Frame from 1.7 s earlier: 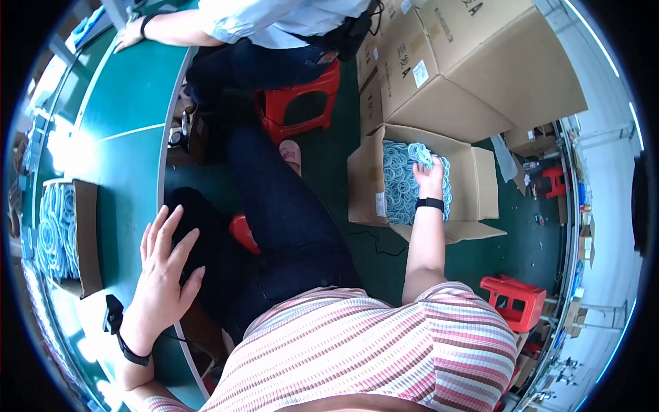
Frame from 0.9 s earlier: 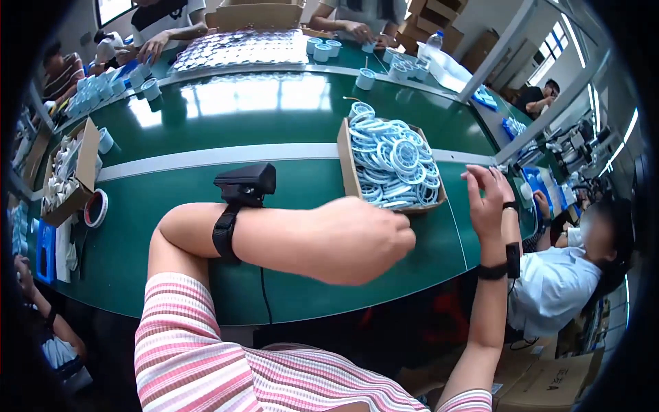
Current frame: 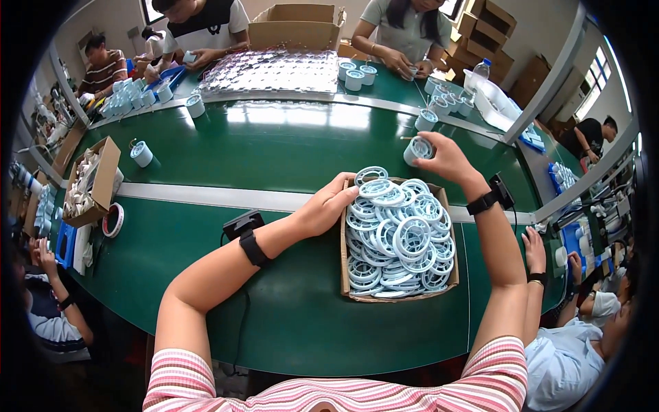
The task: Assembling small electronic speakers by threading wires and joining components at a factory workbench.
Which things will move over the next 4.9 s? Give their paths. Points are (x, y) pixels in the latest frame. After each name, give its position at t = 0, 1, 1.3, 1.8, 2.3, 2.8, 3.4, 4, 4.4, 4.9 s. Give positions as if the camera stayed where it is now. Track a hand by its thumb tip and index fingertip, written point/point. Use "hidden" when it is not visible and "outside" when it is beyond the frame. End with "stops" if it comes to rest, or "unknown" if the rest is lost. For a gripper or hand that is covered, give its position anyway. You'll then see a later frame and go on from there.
small cardboard box of blue rings: (398, 239) (392, 245) (391, 242) (385, 243) (386, 244) (386, 247) (384, 247) (384, 253) stops
light blue cylindrical speaker housing: (418, 151) (399, 95) (375, 80) stops
light blue wired speaker housing: hidden hidden hidden hidden hidden hidden hidden hidden (210, 243) (209, 263)
light blue wired speaker housing: hidden hidden hidden hidden hidden hidden (442, 106) (432, 99) (241, 278) (231, 292)
left hand: (358, 189)/(366, 182) (339, 207)/(348, 196) (337, 211)/(345, 197) (332, 211)/(341, 196) (333, 210)/(341, 196) (329, 210)/(338, 196) (331, 208)/(339, 194) (244, 159)/(244, 180) (203, 154)/(211, 162) (207, 152)/(216, 158)
right hand: (417, 164)/(416, 138) (389, 103)/(399, 90) (363, 85)/(375, 69) (427, 90)/(446, 79) (433, 105)/(451, 94) (466, 108)/(474, 106) (432, 111)/(447, 98) (424, 107)/(428, 84) (260, 286)/(219, 262) (247, 262)/(206, 216)

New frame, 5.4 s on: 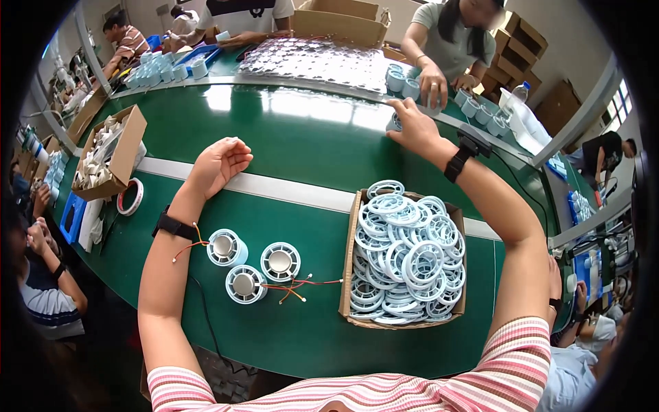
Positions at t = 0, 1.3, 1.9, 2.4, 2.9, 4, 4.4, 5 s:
light blue cylindrical speaker housing: (396, 124) (428, 98) stops
light blue wired speaker housing: hidden hidden hidden (432, 88) (250, 221) (234, 240) stops
light blue wired speaker housing: hidden hidden hidden hidden (246, 188) (242, 207) stops
left hand: (232, 139)/(241, 146) (204, 142)/(220, 146) (210, 142)/(226, 147) (228, 135)/(241, 139) (233, 132)/(245, 134) (180, 136)/(186, 129) (146, 144)/(158, 143) (146, 144)/(159, 145)
right hand: (386, 138)/(386, 108) (454, 101)/(463, 93) (447, 103)/(464, 100) (427, 86)/(428, 75) (263, 243)/(243, 197) (493, 142)/(506, 134) (482, 131)/(495, 116) (476, 124)/(490, 120)

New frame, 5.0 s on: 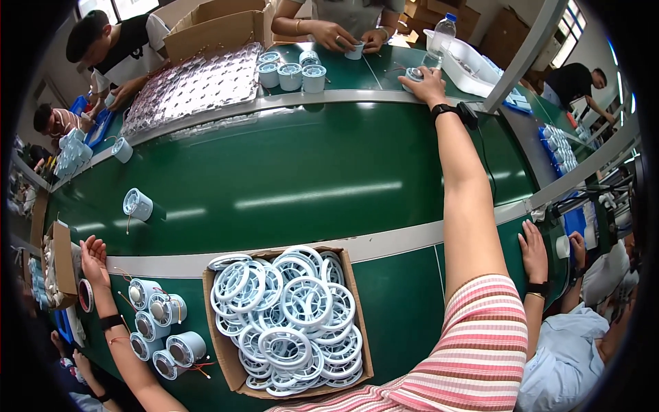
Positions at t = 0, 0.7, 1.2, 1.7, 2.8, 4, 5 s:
small cardboard box of blue rings: (286, 321) (286, 321) (286, 321) (286, 321) (286, 321) (286, 321) (298, 286)
light blue cylindrical speaker housing: (314, 78) (314, 78) (314, 78) (314, 78) (337, 65) (328, 88) hidden
light blue wired speaker housing: (414, 78) (373, 121) (184, 269) (180, 309) stops
light blue wired speaker housing: hidden hidden (156, 252) (157, 284) stops
left hand: (81, 241)/(92, 235) (87, 230)/(102, 227) (92, 223)/(110, 221) (92, 221)/(110, 219) (97, 214)/(110, 216) (75, 248)/(80, 239) (277, 342)/(228, 329)
right hand: (397, 81)/(416, 70) (361, 139)/(365, 97) (203, 280)/(168, 270) (194, 300)/(157, 277) (319, 69)/(339, 63) (450, 201)/(446, 196) (370, 197)/(334, 196)

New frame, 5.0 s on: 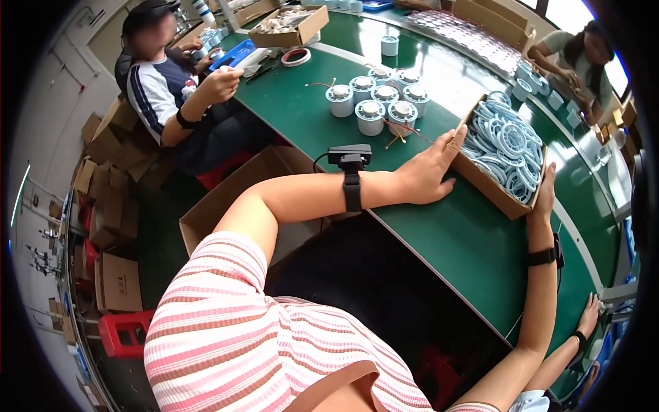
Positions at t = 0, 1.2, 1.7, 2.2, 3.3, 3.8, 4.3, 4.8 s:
light blue wired speaker housing: (408, 79) (414, 87) (420, 58) (447, 100) (446, 222) (442, 211) (446, 212) (444, 227)
light blue spoked plastic ring: hidden hidden hidden hidden (502, 86) (485, 216) (475, 236) (455, 195)
left hand: (450, 180)/(459, 122) (399, 85)/(422, 87) (415, 67)/(422, 51) (439, 121)/(443, 99) (434, 241)/(467, 218) (434, 235)/(462, 203) (428, 229)/(458, 207) (430, 237)/(461, 221)
right hand: (548, 162)/(529, 148) (558, 180)/(539, 168) (557, 179)/(539, 169) (557, 179)/(537, 167) (511, 93)/(510, 88) (497, 247)/(490, 224) (459, 262)/(479, 236) (435, 240)/(477, 185)

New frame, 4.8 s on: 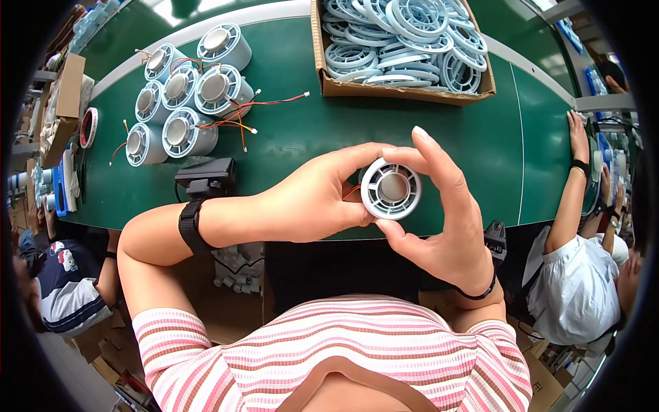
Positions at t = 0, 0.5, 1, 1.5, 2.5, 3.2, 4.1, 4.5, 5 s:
light blue wired speaker housing: (187, 133) (187, 133) (187, 133) (187, 133) (293, 178) (379, 175) (391, 190) (393, 191) (411, 197)
light blue wired speaker housing: (388, 188) (391, 191) (389, 190) (456, 167) (540, 128) (540, 128) (540, 128) (540, 128) hidden
light blue spoked plastic ring: (391, 188) (393, 191) (392, 192) (465, 163) hidden (547, 126) (547, 126) hidden hidden
light blue spoked plastic ring: hidden hidden hidden hidden (480, 69) (426, 177) (393, 190) (394, 191) (416, 195)
left hand: (380, 213)/(402, 156) (384, 220)/(407, 167) (387, 199)/(400, 161) (331, 171)/(338, 128) (301, 196)/(293, 141) (373, 208)/(392, 150) (377, 220)/(405, 161) (378, 211)/(398, 163) (360, 174)/(371, 141)
right hand: (389, 220)/(413, 132) (396, 224)/(404, 153) (391, 221)/(398, 157) (452, 176)/(462, 133) (497, 88)/(501, 70) (421, 197)/(428, 158) (390, 221)/(396, 160) (392, 225)/(397, 163) (410, 210)/(410, 167)

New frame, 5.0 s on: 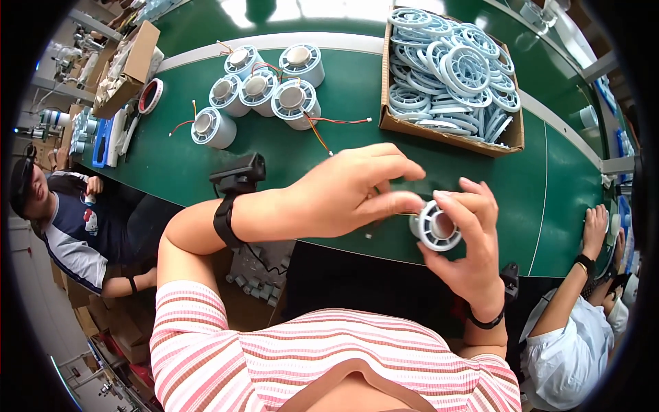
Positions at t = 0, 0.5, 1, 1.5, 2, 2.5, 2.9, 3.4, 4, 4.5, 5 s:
light blue wired speaker housing: (437, 226) (504, 209) (554, 194) (554, 194) hidden hidden hidden hidden hidden hidden hidden
light blue wired speaker housing: (295, 104) (328, 147) (358, 175) (406, 198) (417, 205) (421, 209) (422, 206) (437, 210) (570, 185) (570, 185) hidden
light blue wired speaker housing: (261, 91) (261, 91) (261, 91) (261, 91) (261, 91) (261, 91) (261, 91) (261, 91) (319, 139) (411, 199) (406, 212)
light blue spoked plastic ring: hidden hidden (512, 104) (454, 208) (428, 211) (422, 209) (423, 207) (442, 210) (575, 185) (575, 185) hidden
light blue spoked plastic ring: hidden hidden hidden hidden hidden hidden hidden hidden (489, 102) (467, 207) (469, 216)
left hand: (398, 197)/(412, 172) (334, 163)/(332, 122) (366, 199)/(374, 149) (396, 224)/(423, 174) (409, 235)/(429, 187) (401, 235)/(429, 188) (415, 212)/(430, 187) (402, 205)/(417, 174) (293, 161)/(323, 114) (390, 221)/(411, 174) (382, 239)/(410, 193)
right hand: (433, 240)/(440, 199) (521, 141)/(528, 124) (514, 127)/(521, 116) (450, 232)/(465, 203) (423, 236)/(459, 170) (422, 236)/(445, 177) (417, 236)/(438, 184) (439, 229)/(445, 178) (492, 103)/(487, 84) (486, 202)/(484, 179) (452, 240)/(475, 193)

